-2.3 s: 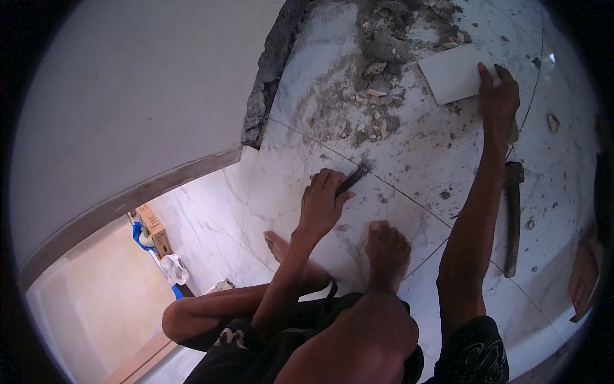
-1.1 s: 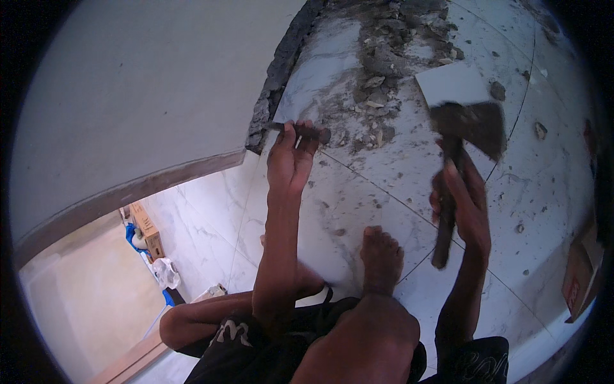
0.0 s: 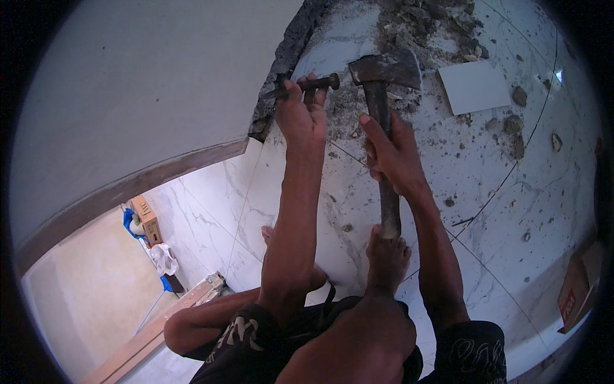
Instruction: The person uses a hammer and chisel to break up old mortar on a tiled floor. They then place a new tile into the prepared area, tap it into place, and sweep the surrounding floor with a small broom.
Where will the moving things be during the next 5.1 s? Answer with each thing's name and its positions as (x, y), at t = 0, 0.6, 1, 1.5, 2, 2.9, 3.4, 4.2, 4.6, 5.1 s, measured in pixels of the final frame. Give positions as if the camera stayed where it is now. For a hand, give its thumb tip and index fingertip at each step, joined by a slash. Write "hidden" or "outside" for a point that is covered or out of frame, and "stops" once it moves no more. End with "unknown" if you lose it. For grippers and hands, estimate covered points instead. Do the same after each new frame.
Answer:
metal chisel: (302, 86) (296, 86) (297, 83) (306, 78) (302, 74) (303, 70) (311, 93) (295, 118) (304, 115) (296, 118)
hatchet with wooden handle: (382, 123) (376, 120) (390, 108) (407, 102) (372, 103) (399, 86) (382, 108) (349, 173) (355, 170) (359, 172)
left hand: (287, 82)/(294, 80) (279, 83)/(286, 81) (280, 79)/(288, 77) (289, 75)/(297, 73) (292, 73)/(292, 71) (297, 71)/(293, 68) (298, 87)/(301, 83) (280, 108)/(284, 109) (288, 103)/(291, 105) (281, 108)/(282, 105)
right hand: (364, 118)/(372, 130) (362, 109)/(364, 121) (375, 90)/(378, 103) (388, 83)/(388, 85) (353, 100)/(363, 104) (383, 67)/(386, 76) (362, 95)/(370, 103) (331, 165)/(339, 171) (354, 160)/(353, 171) (345, 165)/(344, 175)

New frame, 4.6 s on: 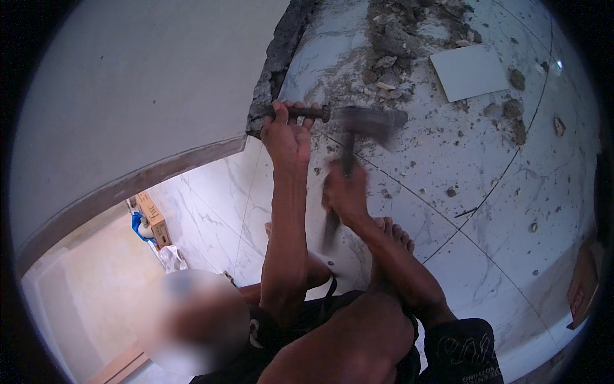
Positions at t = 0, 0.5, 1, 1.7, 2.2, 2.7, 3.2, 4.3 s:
metal chisel: (293, 112) (285, 116) (281, 115) (283, 113) (277, 116) (280, 127) stops
hatchet with wooden handle: (346, 163) (351, 165) (385, 169) (381, 172) (336, 164) (337, 179) (391, 180) (376, 176)
left hand: (276, 102)/(279, 104) (269, 107)/(271, 105) (263, 106)/(269, 107) (264, 105)/(271, 107) (261, 107)/(267, 109) (269, 118)/(272, 120) (270, 115)/(273, 117) (264, 116)/(269, 117)
right hand: (345, 154)/(345, 165) (336, 159)/(336, 169) (367, 156)/(365, 164) (361, 157)/(358, 166) (320, 164)/(326, 170) (319, 176)/(326, 181) (373, 163)/(370, 172) (362, 163)/(360, 179)

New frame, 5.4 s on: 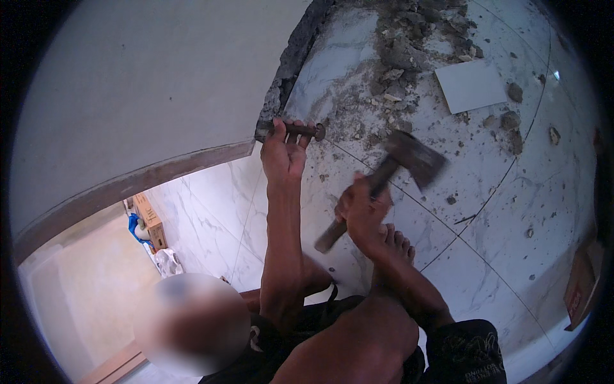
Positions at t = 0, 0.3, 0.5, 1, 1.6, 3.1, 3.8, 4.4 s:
metal chisel: (291, 129) (291, 129) (295, 125) (287, 127) (303, 136) (296, 136) (298, 137) (294, 134)
hatchet with wooden handle: (376, 182) (350, 177) (386, 187) (338, 173) (353, 187) (350, 175) (391, 200) (359, 182)
left hand: (275, 121)/(281, 122) (276, 119)/(281, 119) (278, 117)/(283, 117) (270, 118)/(275, 119) (289, 125)/(294, 126) (283, 127)/(289, 128) (279, 128)/(285, 129) (279, 124)/(283, 126)
right hand: (355, 175)/(355, 188) (336, 175)/(338, 181) (357, 179)/(347, 183) (329, 170)/(334, 179) (336, 187)/(339, 189) (331, 181)/(335, 176) (357, 184)/(354, 193) (342, 178)/(345, 189)

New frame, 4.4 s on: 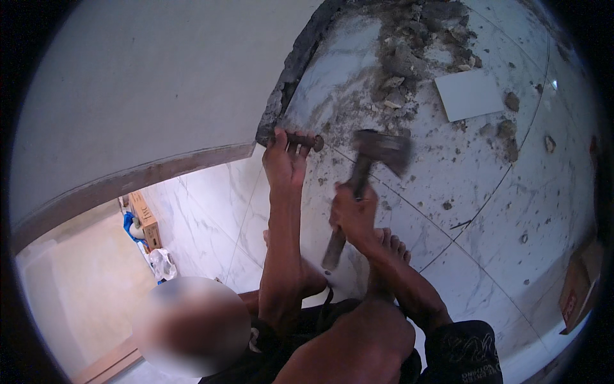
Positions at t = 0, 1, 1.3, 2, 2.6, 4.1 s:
metal chisel: (294, 138) (295, 150) (285, 155) (292, 147) (309, 116) (310, 106)
hatchet with wooden handle: (357, 186) (356, 207) (348, 215) (332, 203) (362, 178) (367, 165)
left hand: (279, 127)/(284, 130) (280, 141)/(285, 143) (272, 143)/(279, 145) (279, 133)/(285, 135) (292, 101)/(300, 105) (291, 90)/(297, 93)
right hand: (341, 182)/(343, 194) (327, 205)/(332, 210) (325, 211)/(330, 218) (319, 204)/(325, 206) (345, 173)/(352, 179) (348, 163)/(355, 169)

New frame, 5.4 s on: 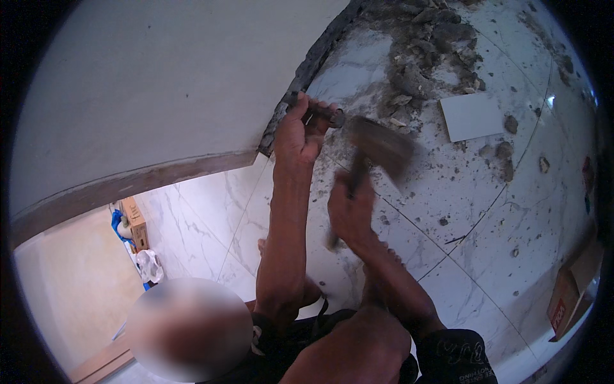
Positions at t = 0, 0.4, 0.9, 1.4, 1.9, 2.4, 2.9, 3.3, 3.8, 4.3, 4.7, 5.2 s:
metal chisel: (317, 109) (316, 108) (309, 109) (317, 140) (308, 131) (307, 126) (304, 124) (316, 140) (307, 124) (313, 115) (306, 124) (318, 124)
hatchet with wooden handle: (358, 173) (362, 171) (351, 166) (367, 188) (395, 194) (402, 217) (341, 173) (355, 191) (363, 174) (371, 156) (365, 151) (370, 167)
left hand: (299, 95)/(306, 101) (300, 94)/(307, 98) (293, 97)/(301, 100) (308, 127)/(315, 129) (290, 114)/(299, 119) (290, 108)/(300, 114) (289, 109)/(300, 115) (306, 130)/(316, 134) (300, 114)/(308, 115) (302, 106)/(309, 106) (299, 116)/(306, 115) (306, 115)/(314, 117)
right hand: (342, 175)/(346, 175) (341, 181)/(345, 184) (342, 167)/(347, 166) (349, 186)/(354, 191) (358, 192)/(359, 200) (341, 199)/(342, 201) (333, 182)/(341, 172) (336, 199)/(343, 190) (348, 175)/(354, 180) (364, 155)/(365, 163) (350, 152)/(352, 159) (356, 166)/(359, 173)

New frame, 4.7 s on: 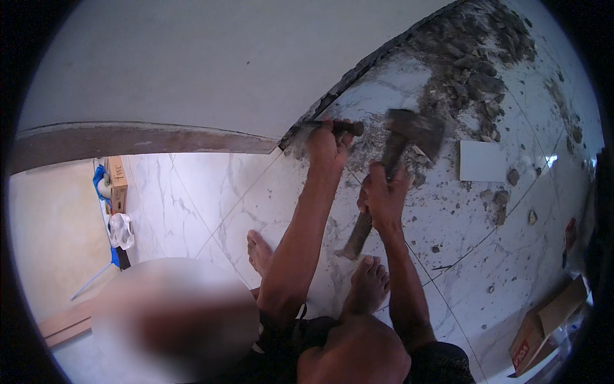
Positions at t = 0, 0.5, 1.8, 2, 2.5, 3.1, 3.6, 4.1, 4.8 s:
metal chisel: (332, 126) (346, 130) (351, 123) (345, 126) (335, 136) (330, 134) (323, 139) (400, 200) (395, 214)
hatchet with wooden handle: (388, 169) (388, 185) (413, 187) (385, 179) (373, 197) (391, 196) (376, 188) (453, 250) (443, 264)
left hand: (328, 116)/(334, 118) (337, 118)/(344, 122) (339, 113)/(346, 116) (342, 116)/(346, 119) (331, 126)/(335, 130) (325, 124)/(328, 126) (324, 129)/(326, 132) (398, 211)/(399, 198) (343, 133)/(311, 128)
right hand: (373, 166)/(373, 173) (376, 181)/(377, 188) (391, 173)/(388, 182) (376, 172)/(379, 178) (361, 191)/(363, 195) (371, 184)/(373, 191) (364, 192)/(370, 192) (444, 255)/(462, 233) (441, 264)/(461, 248)

